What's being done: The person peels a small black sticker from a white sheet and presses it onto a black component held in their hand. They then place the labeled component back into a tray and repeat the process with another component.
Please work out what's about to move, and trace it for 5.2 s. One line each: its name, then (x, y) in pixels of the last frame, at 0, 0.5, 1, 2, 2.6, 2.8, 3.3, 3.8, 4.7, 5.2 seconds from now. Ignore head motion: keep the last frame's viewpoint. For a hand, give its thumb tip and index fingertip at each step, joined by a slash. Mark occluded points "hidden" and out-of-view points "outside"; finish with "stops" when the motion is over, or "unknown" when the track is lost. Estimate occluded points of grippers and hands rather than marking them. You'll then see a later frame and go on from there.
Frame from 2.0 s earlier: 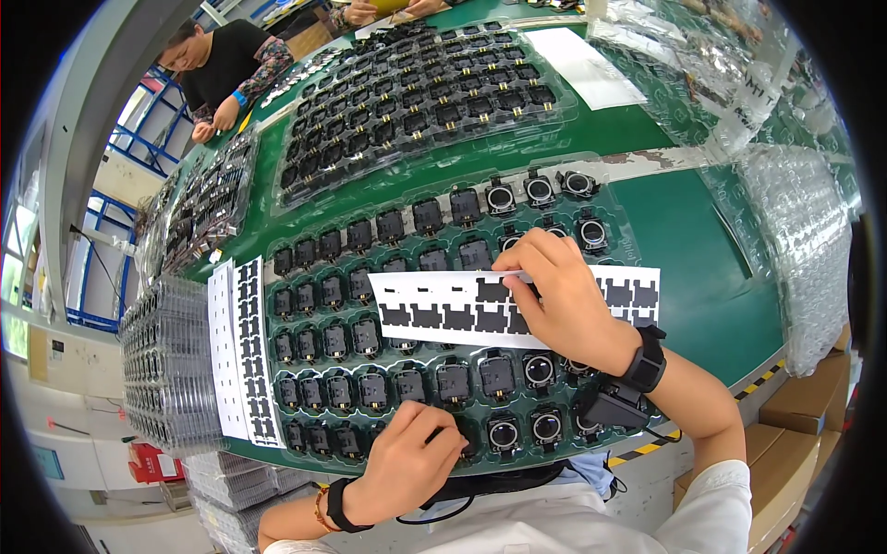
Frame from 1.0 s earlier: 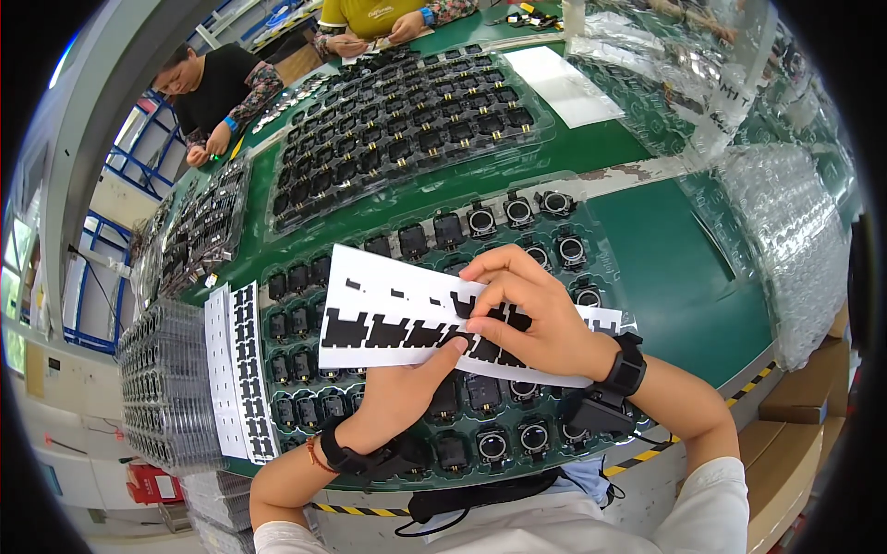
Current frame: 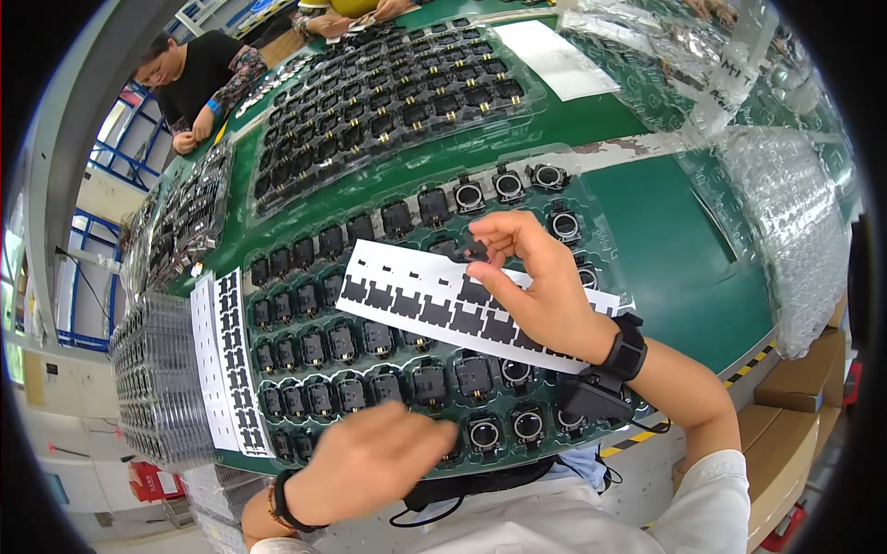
white sheet of black stickers: (474, 305) (474, 305) (474, 305) (474, 305) (474, 305) (474, 305) (474, 305) (474, 305) (478, 300) (460, 286)
small black sticker: (474, 252) (456, 268) (463, 250) (444, 289) (451, 295) (439, 307) (469, 415) (460, 418) (484, 434) (481, 433)
black component with silver ring: (484, 434) (463, 407) (441, 378) (440, 298) (447, 299) (439, 310) (469, 418) (459, 421) (482, 435) (481, 434)
small black sticker: (474, 292) (474, 292) (474, 292) (474, 292) (474, 292) (474, 292) (474, 292) (474, 292) (474, 287) (470, 270)
left hand: (423, 442)/(429, 424) (480, 446)/(490, 434) (440, 413)/(439, 400) (448, 319)/(441, 273) (453, 321)/(442, 283) (444, 332)/(429, 278) (461, 432)/(469, 392) (456, 418)/(461, 386) (476, 453)/(480, 427) (469, 455)/(479, 420)
right hand: (477, 268)/(473, 231) (482, 261)/(477, 251) (499, 236)/(493, 230) (461, 294)/(461, 282) (472, 287)/(481, 252) (471, 286)/(480, 259) (483, 297)/(480, 263) unknown

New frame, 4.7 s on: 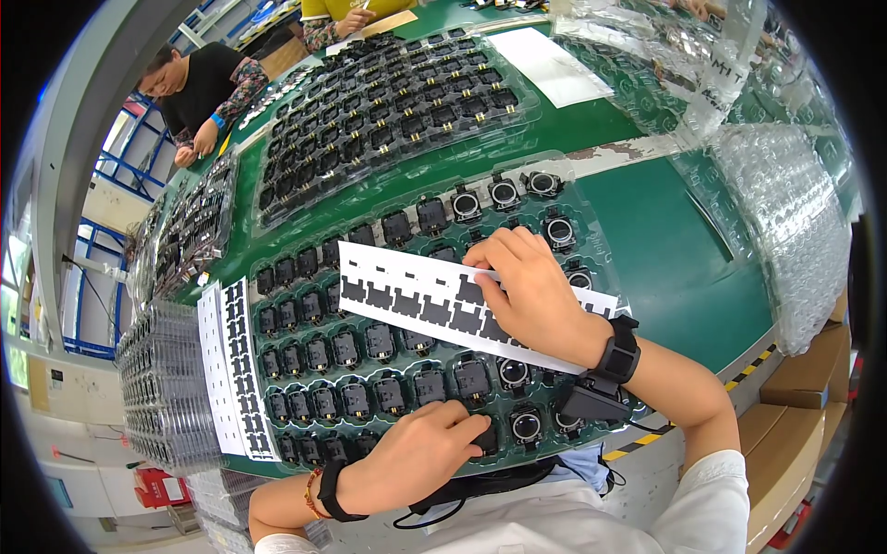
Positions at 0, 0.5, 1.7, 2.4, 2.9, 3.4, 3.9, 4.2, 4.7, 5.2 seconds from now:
white sheet of black stickers: (475, 303) (457, 290) (488, 125) (445, 139) (446, 144) (442, 147) (451, 147) (509, 155) stops
small black sticker: (471, 291) (467, 275) (555, 129) (460, 125) (454, 134) (456, 133) (484, 141) (503, 148) (494, 149) (475, 168)
black component with silver ring: (466, 204) (466, 204) (466, 204) (466, 204) (466, 204) (466, 204) (466, 204) (461, 196) (454, 184) (469, 172)
left hand: (476, 454)/(480, 428) (469, 455)/(479, 421) (437, 236)/(445, 207) (453, 157)/(441, 135) (455, 157)/(439, 136) (452, 160)/(437, 140) (454, 147)/(457, 149) (484, 199)/(462, 188) (469, 194)/(464, 181) (472, 203)/(460, 170)
right hand: (489, 276)/(478, 263) (489, 261)/(480, 250) (582, 129)/(575, 115) (466, 138)/(464, 126) (467, 152)/(470, 140) (473, 136)/(470, 136) (506, 146)/(504, 137) (511, 157)/(514, 142) (508, 157)/(506, 149) (493, 173)/(492, 159)

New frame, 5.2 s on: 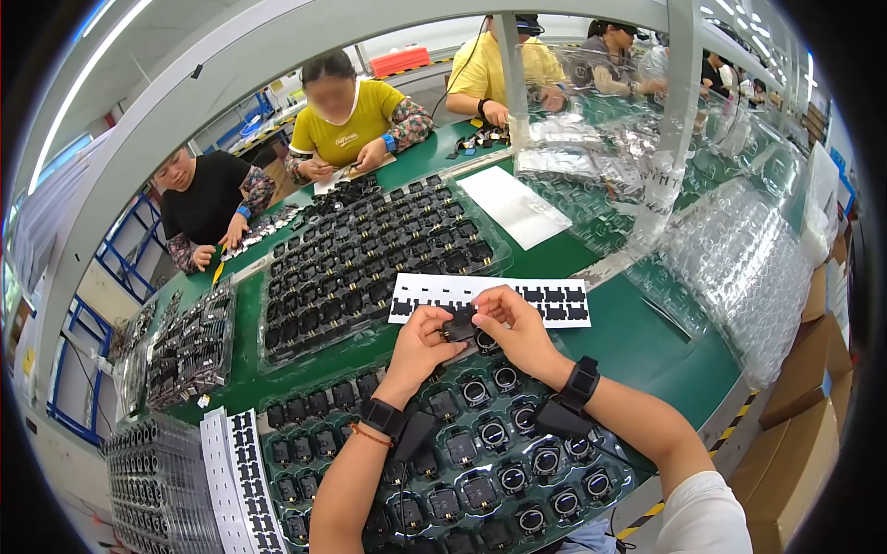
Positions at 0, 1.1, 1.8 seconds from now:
right hand: (477, 320)/(475, 308) (477, 332)/(486, 325) (507, 310)/(512, 271)

